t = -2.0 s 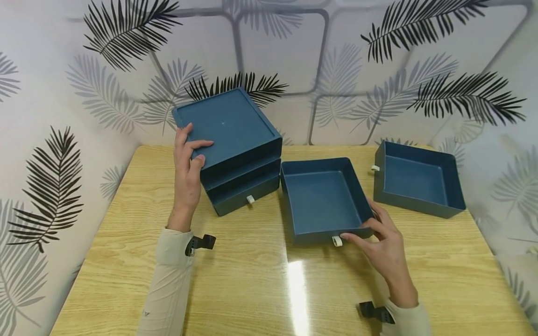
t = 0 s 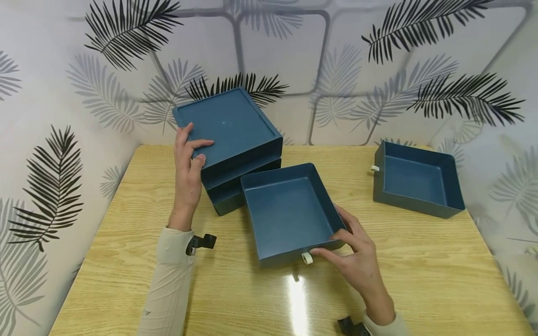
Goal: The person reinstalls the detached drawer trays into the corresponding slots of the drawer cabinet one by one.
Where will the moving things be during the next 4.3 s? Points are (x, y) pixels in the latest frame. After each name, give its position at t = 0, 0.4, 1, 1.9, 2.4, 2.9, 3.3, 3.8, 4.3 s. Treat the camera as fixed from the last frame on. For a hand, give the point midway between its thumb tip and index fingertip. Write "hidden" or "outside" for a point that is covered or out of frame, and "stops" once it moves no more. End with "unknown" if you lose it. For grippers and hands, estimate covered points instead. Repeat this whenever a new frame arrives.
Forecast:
blue drawer tray with white pull tab: (292, 214) (283, 214) (272, 213) (262, 215) (260, 213) (258, 210) (257, 208) stops
right hand: (319, 244) (311, 244) (301, 241) (293, 243) (291, 239) (289, 235) (287, 229) (286, 225) (285, 223)

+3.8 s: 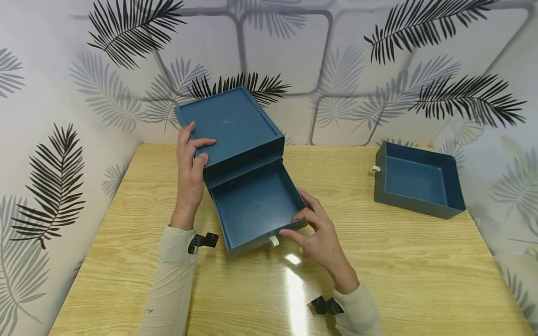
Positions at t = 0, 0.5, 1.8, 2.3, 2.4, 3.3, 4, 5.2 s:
blue drawer tray with white pull tab: (258, 205) (259, 204) (258, 199) (257, 197) (257, 198) (255, 194) (253, 192) (251, 189)
right hand: (288, 225) (287, 222) (287, 197) (285, 193) (285, 192) (282, 186) (279, 182) (276, 176)

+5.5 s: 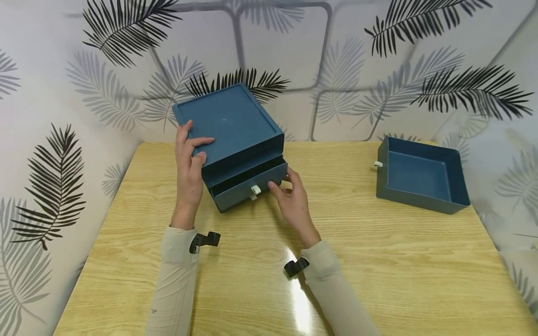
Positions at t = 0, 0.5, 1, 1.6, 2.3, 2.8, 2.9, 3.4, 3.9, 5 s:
right hand: (276, 173) (277, 172) (276, 173) (276, 172) (276, 171) (275, 172) (275, 174) (288, 182) (314, 185) (356, 189)

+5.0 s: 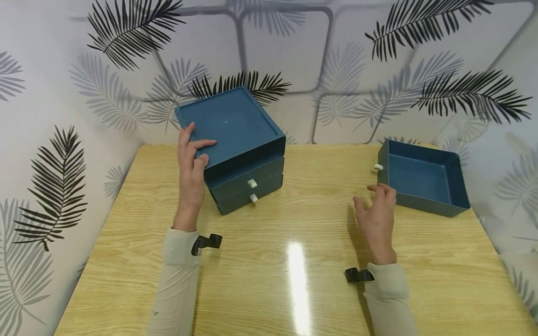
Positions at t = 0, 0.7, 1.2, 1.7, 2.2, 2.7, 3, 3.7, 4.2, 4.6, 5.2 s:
blue drawer tray with white pull tab: (421, 178) (421, 178) (419, 182) (404, 181) (379, 176) (363, 177) (362, 176) (360, 174) (353, 175) (352, 174) (346, 176)
right hand: (356, 191) (373, 187) (373, 191) (366, 197) (355, 203) (350, 205) (355, 198) (357, 206) (356, 208) (352, 205) (351, 209)

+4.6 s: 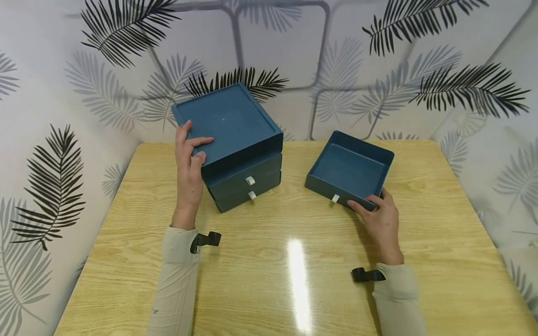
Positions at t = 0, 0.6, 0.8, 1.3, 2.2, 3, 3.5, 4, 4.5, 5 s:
blue drawer tray with white pull tab: (351, 171) (344, 172) (345, 173) (341, 175) (333, 177) (327, 178) (331, 180) (335, 183) (330, 187) (321, 190)
right hand: (351, 201) (350, 205) (351, 205) (354, 203) (350, 205) (349, 211) (355, 216) (361, 220) (360, 223) (352, 225)

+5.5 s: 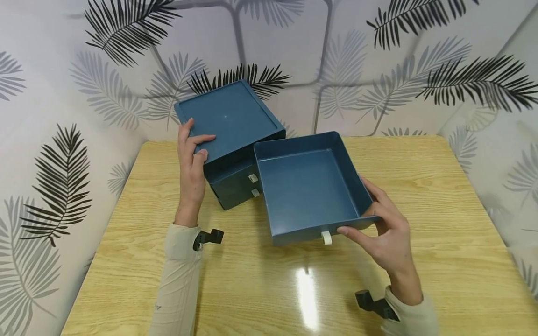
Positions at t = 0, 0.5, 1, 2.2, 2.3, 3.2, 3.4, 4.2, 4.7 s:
blue drawer tray with white pull tab: (312, 189) (297, 189) (286, 190) (270, 194) (269, 194) (264, 193) (263, 191) (262, 187) (260, 184)
right hand: (345, 225) (333, 225) (326, 225) unknown

